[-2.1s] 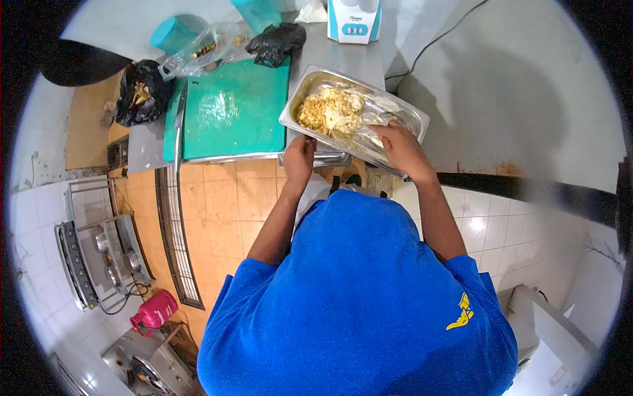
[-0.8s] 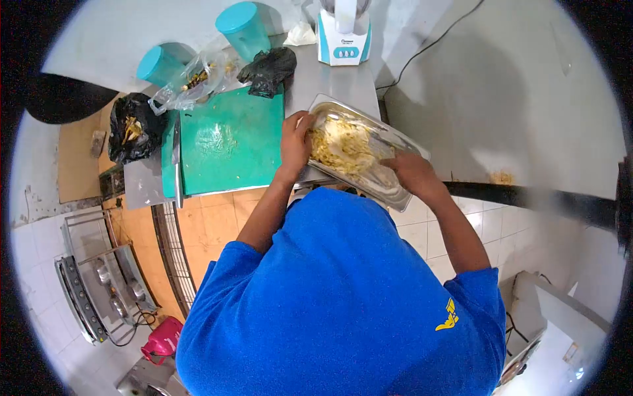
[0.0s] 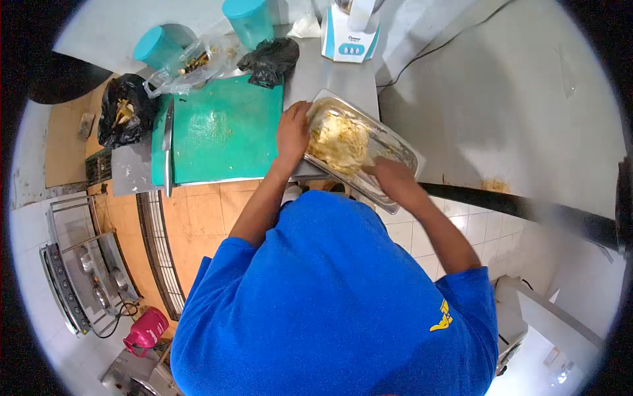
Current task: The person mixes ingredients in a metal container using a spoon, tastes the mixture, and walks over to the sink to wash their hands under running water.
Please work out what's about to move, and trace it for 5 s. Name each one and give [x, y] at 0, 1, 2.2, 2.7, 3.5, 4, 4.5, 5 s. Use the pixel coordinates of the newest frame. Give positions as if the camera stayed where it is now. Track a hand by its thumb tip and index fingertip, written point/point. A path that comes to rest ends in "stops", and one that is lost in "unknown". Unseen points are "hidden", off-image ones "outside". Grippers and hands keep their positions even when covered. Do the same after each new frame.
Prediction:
metal spoon: [357, 166] [367, 165] [355, 173] [363, 176] [374, 174] [359, 165] [342, 143] [339, 125]
right hand: [376, 176]/[366, 170] [384, 175]/[376, 168] [366, 181]/[362, 178] [373, 183]/[368, 178] [381, 184]/[377, 178] [371, 183]/[365, 170] [349, 157]/[347, 148] [352, 139]/[339, 128]

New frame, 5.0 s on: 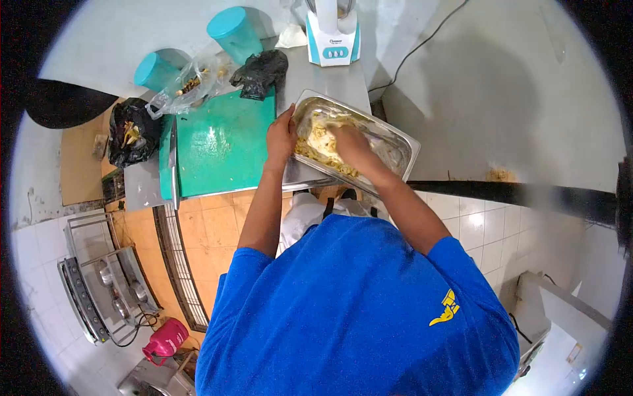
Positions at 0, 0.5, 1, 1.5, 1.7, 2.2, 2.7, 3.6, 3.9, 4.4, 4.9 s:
rectangular steel pan of batter: [352, 142] [351, 142] [353, 146] [349, 154] [347, 154] [348, 153] [351, 149] [353, 150] [347, 145] stops
metal spoon: [328, 129] [322, 134] [323, 139] [318, 144] [337, 138] [332, 138] [320, 131] [335, 135] [352, 122] [381, 129] [377, 156]
left hand: [291, 121]/[293, 106] [291, 121]/[292, 105] [302, 106]/[306, 93] [313, 97]/[320, 88] [310, 101]/[317, 91] [312, 98]/[318, 91] [310, 100]/[315, 93] [313, 97]/[315, 96] [309, 98]/[313, 90] [307, 95]/[309, 86] [288, 118]/[275, 102]
right hand: [342, 141]/[329, 131] [334, 144]/[325, 138] [330, 150]/[327, 142] [326, 157]/[324, 154] [345, 153]/[343, 149] [340, 150]/[337, 139] [326, 151]/[329, 149] [335, 148]/[336, 140] [366, 147]/[360, 124] [374, 150]/[371, 126] [387, 179]/[381, 160]

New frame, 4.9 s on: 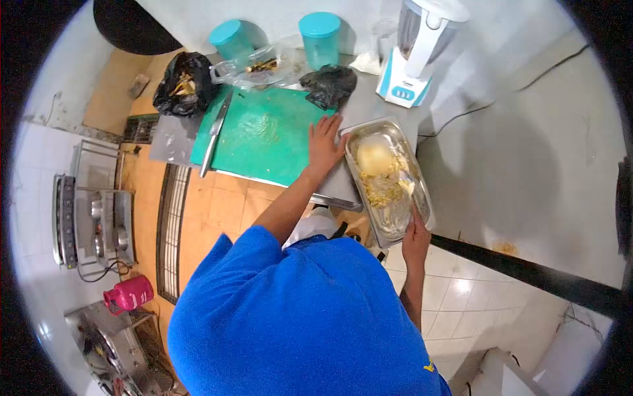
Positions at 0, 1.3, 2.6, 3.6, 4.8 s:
metal spoon: [411, 199] [391, 189] [404, 184] [380, 175] [409, 218]
right hand: [413, 222]/[413, 204] [385, 209]/[392, 196] [395, 212]/[407, 190] [384, 192]/[382, 179] [412, 235]/[409, 225]

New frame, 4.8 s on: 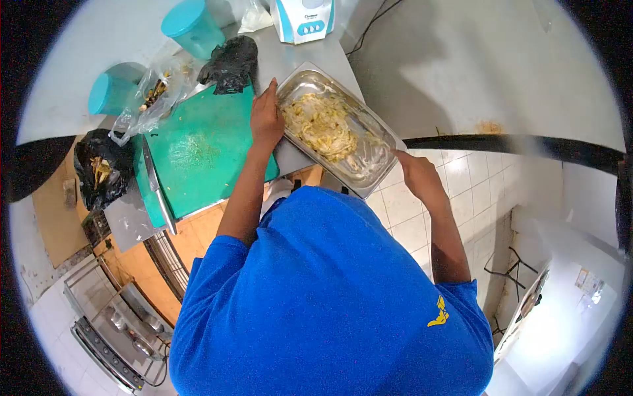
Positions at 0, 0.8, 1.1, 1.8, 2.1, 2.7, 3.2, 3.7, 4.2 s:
metal spoon: [389, 148] [338, 121] [355, 105] [357, 109] [328, 105] [352, 106] [362, 124] [330, 127] [347, 119]
right hand: [401, 164]/[392, 155] [346, 127]/[341, 120] [366, 119]/[358, 108] [381, 133]/[365, 117] [340, 114]/[328, 104] [361, 119]/[356, 109] [380, 141]/[375, 131] [339, 136]/[331, 125] [356, 134]/[346, 121]

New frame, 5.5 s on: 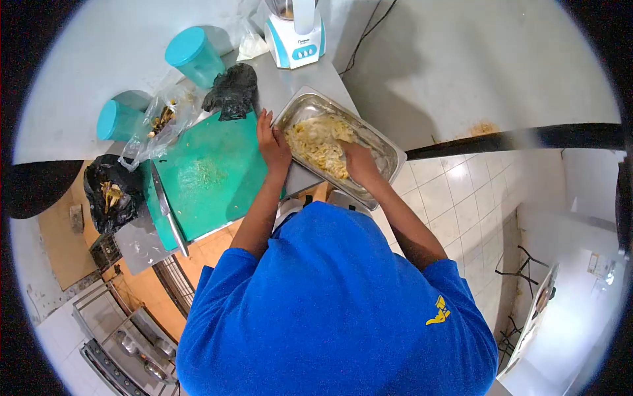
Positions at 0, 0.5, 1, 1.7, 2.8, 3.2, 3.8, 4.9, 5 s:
metal spoon: [335, 140] [327, 137] [336, 160] [341, 164] [338, 161] [339, 166] [353, 161] [348, 158] [354, 155]
left hand: [275, 126]/[271, 113] [279, 128]/[278, 109] [286, 130]/[285, 111] [289, 147]/[281, 136] [279, 144]/[275, 134] [283, 145]/[278, 134] [283, 144]/[281, 135] [278, 140]/[276, 131] [278, 140]/[277, 131]
right hand: [348, 153]/[338, 144] [343, 151]/[333, 140] [349, 177]/[338, 164] [351, 171]/[338, 163] [359, 178]/[342, 159] [361, 181]/[347, 168] [362, 165]/[354, 158] [369, 174]/[355, 159] [374, 172]/[361, 156]

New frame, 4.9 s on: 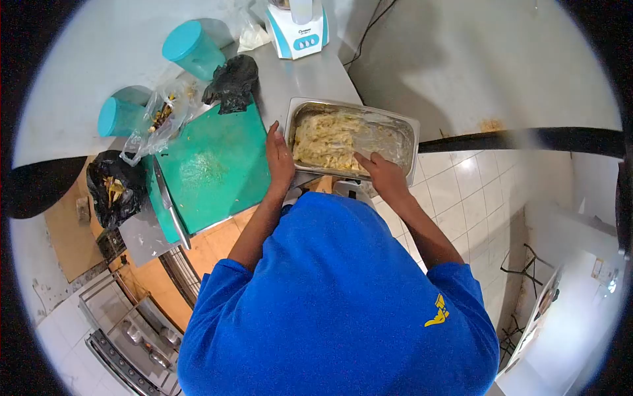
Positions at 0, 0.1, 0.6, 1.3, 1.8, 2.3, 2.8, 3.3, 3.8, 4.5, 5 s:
metal spoon: [351, 152] [357, 149] [375, 157] [358, 121] [339, 149] [369, 136] [343, 154] [341, 164] [347, 156] [355, 151] [363, 163]
left hand: [278, 134]/[277, 124] [278, 133]/[278, 124] [291, 137]/[287, 121] [292, 135]/[288, 120] [292, 135]/[289, 119] [292, 130]/[291, 115] [294, 127]/[294, 112] [293, 126]/[294, 112] [289, 122]/[287, 111] stops
right hand: [372, 169]/[358, 153] [378, 168]/[364, 151] [393, 169]/[379, 156] [369, 131]/[358, 129] [352, 155]/[339, 153] [386, 149]/[373, 135] [365, 169]/[356, 154] [350, 170]/[341, 163] [360, 167]/[349, 156] [372, 179]/[360, 159] [383, 176]/[371, 160]

